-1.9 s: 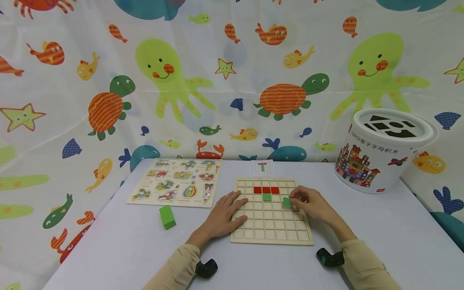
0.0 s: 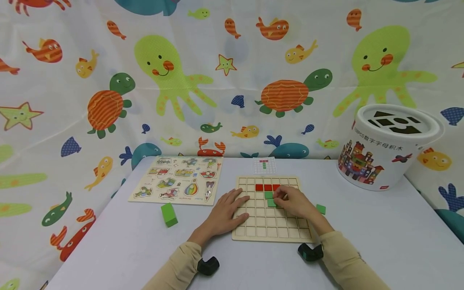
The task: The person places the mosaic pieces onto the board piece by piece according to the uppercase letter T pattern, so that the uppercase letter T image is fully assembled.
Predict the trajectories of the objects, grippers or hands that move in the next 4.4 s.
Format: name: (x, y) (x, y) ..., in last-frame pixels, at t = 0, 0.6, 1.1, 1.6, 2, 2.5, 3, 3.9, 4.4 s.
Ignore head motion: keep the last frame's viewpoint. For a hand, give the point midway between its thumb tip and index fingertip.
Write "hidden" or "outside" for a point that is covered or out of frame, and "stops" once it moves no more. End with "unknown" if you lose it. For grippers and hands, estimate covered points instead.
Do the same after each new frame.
small green square tile: (320, 209) (320, 209) (320, 209) (320, 209) (320, 209) (319, 208) (319, 205) (309, 197) (301, 197)
right hand: (270, 201) (269, 202) (275, 200) (294, 199) (313, 202) (317, 210) (317, 210) (305, 198) (299, 199)

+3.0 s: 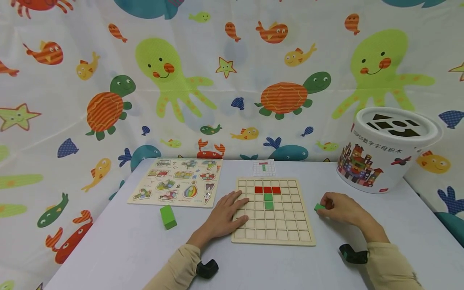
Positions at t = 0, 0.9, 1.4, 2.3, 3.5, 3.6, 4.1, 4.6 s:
small green square tile: (319, 207) (309, 199) (301, 199) (291, 204) (275, 210) (275, 210) (270, 212) (270, 213)
right hand: (317, 212) (304, 201) (298, 201) (287, 205) (271, 212) (271, 212) (267, 214) (266, 215)

